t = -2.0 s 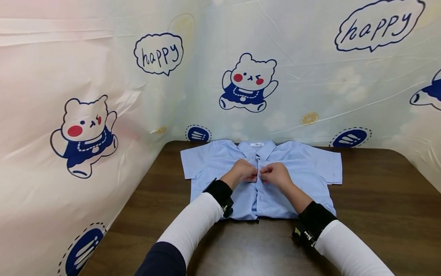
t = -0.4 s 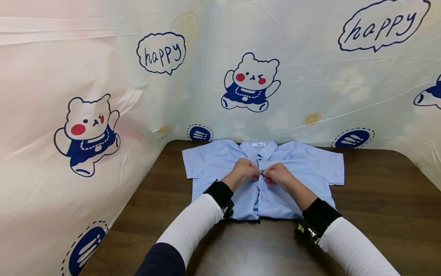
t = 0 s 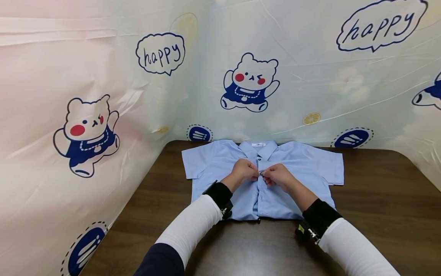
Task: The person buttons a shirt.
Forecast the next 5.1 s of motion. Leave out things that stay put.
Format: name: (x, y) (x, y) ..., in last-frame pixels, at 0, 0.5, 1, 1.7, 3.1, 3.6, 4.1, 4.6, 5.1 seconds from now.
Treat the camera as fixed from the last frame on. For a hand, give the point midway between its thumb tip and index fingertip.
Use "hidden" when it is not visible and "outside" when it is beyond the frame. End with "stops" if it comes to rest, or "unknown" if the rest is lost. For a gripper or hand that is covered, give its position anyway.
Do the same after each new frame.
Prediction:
left hand: (252, 175) (241, 197) (236, 201) (238, 192) (248, 192) (253, 189) stops
right hand: (256, 176) (272, 199) (275, 199) (274, 193) (258, 191) (257, 189) stops

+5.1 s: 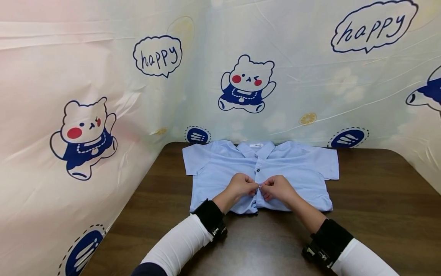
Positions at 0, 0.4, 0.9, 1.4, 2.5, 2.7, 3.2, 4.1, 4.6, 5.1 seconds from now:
left hand: (251, 188) (252, 188) (249, 189) (208, 203) (202, 161) (203, 157) (205, 170) (248, 159) (250, 162) (252, 164)
right hand: (255, 189) (255, 189) (257, 191) (303, 208) (318, 158) (314, 155) (293, 171) (255, 166) (258, 162) (255, 163)

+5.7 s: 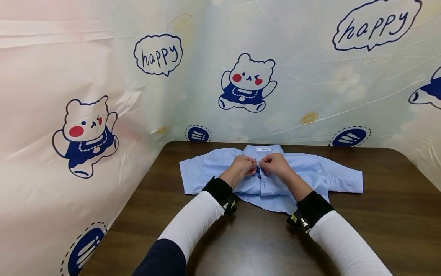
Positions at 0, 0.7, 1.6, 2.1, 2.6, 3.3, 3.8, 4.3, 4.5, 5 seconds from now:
left hand: (252, 164) (248, 162) (251, 164) (251, 177) (252, 183) (248, 188) (252, 184) (253, 185) stops
right hand: (254, 165) (254, 164) (255, 165) (258, 178) (256, 189) (261, 189) (257, 181) stops

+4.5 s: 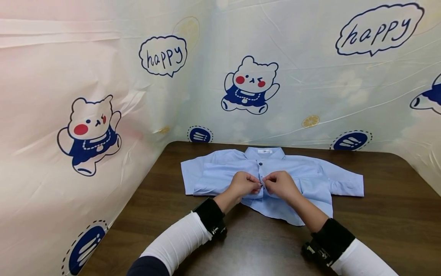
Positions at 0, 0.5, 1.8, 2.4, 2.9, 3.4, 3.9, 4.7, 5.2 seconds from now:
left hand: (255, 186) (256, 183) (254, 184) (231, 183) (218, 184) (218, 173) (215, 165) (205, 160) (195, 213)
right hand: (258, 183) (257, 185) (258, 185) (278, 187) (296, 193) (293, 176) (295, 162) (316, 159) (326, 231)

